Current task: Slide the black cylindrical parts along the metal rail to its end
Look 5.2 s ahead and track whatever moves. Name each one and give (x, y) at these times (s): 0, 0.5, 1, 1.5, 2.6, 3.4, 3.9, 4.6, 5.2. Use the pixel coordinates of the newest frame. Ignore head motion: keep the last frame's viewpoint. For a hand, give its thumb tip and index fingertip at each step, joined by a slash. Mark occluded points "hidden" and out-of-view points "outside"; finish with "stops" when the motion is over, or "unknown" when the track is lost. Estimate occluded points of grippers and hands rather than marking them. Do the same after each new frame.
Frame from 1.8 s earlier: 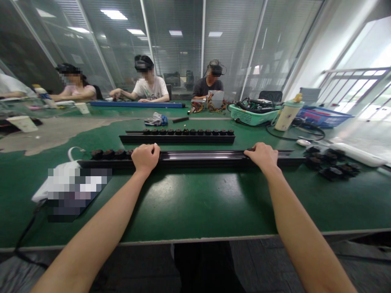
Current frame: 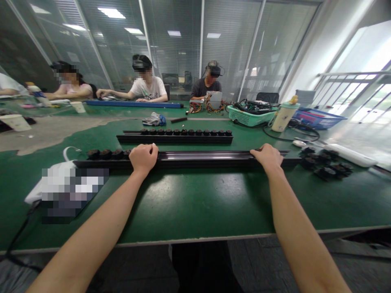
black cylindrical part: (258, 150) (260, 150) (263, 150) (266, 151) hidden (273, 152) (276, 152) (279, 152) (282, 152)
right hand: (251, 151)/(260, 151) (254, 151)/(263, 151) (257, 152)/(267, 150) (260, 152)/(272, 151) unknown

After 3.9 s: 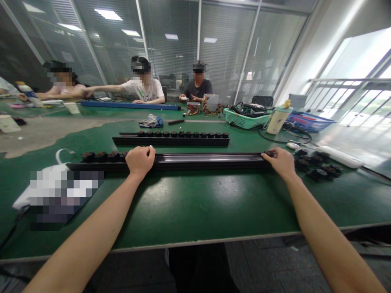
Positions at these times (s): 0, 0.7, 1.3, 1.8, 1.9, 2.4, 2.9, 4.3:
black cylindrical part: (271, 154) (273, 154) (277, 154) (278, 154) (279, 154) (281, 154) (283, 154) hidden
right hand: (263, 154)/(269, 154) (267, 154)/(273, 154) (270, 153)/(277, 154) (271, 154)/(279, 154) (272, 154)/(279, 155) (275, 154)/(282, 154) (277, 154)/(285, 155) unknown

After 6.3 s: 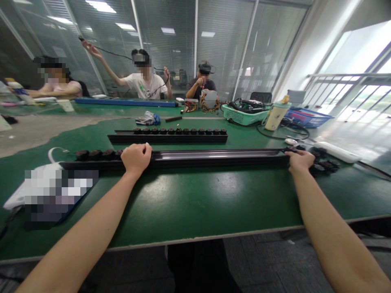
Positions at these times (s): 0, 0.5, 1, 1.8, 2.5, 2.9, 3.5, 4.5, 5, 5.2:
black cylindrical part: hidden hidden hidden (147, 153) (149, 152) (149, 152) (151, 152) (153, 152) stops
left hand: (147, 145)/(148, 150) (147, 145)/(148, 150) (147, 145)/(148, 151) (138, 145)/(145, 151) (142, 144)/(148, 150) stops

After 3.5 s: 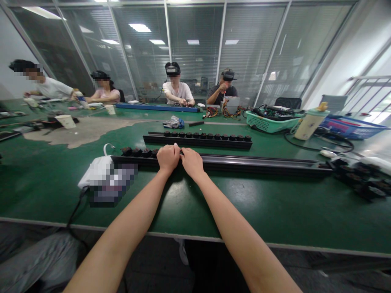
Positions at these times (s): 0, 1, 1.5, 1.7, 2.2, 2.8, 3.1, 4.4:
right hand: (180, 154)/(180, 153) (181, 154)/(182, 155) (183, 155)/(183, 154) (182, 157)/(182, 150) (181, 156)/(182, 154) (184, 155)/(185, 154) (185, 155)/(187, 154) (186, 156)/(189, 154)

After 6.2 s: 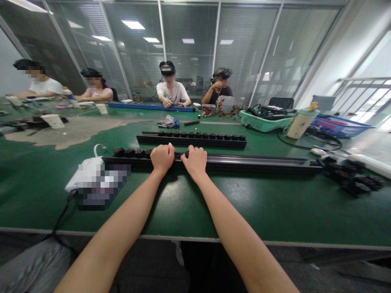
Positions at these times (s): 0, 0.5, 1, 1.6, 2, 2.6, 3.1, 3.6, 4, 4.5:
black cylindrical part: (187, 154) (188, 154) (189, 154) (190, 154) (191, 154) (192, 154) (194, 154) (196, 153) stops
right hand: (185, 154)/(188, 153) (186, 154)/(189, 153) (187, 154)/(190, 152) (189, 154)/(192, 152) (190, 154)/(193, 152) (192, 154)/(195, 151) stops

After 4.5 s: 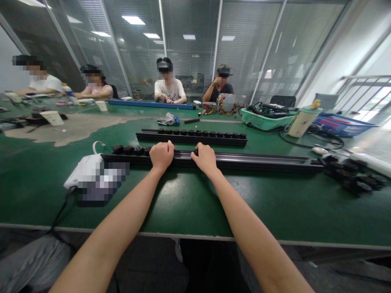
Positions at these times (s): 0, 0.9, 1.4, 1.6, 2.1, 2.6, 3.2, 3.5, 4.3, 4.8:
black cylindrical part: (197, 151) (200, 151) (202, 151) (203, 151) (205, 151) (206, 151) (207, 151) (208, 151) (210, 151) (211, 151)
right hand: (193, 152)/(196, 151) (196, 153)/(199, 151) (198, 153)/(200, 151) (199, 153)/(201, 151) (201, 153)/(203, 151) (201, 154)/(204, 151) (202, 153)/(206, 150) (203, 153)/(206, 150) (205, 153)/(209, 150) (206, 153)/(210, 150)

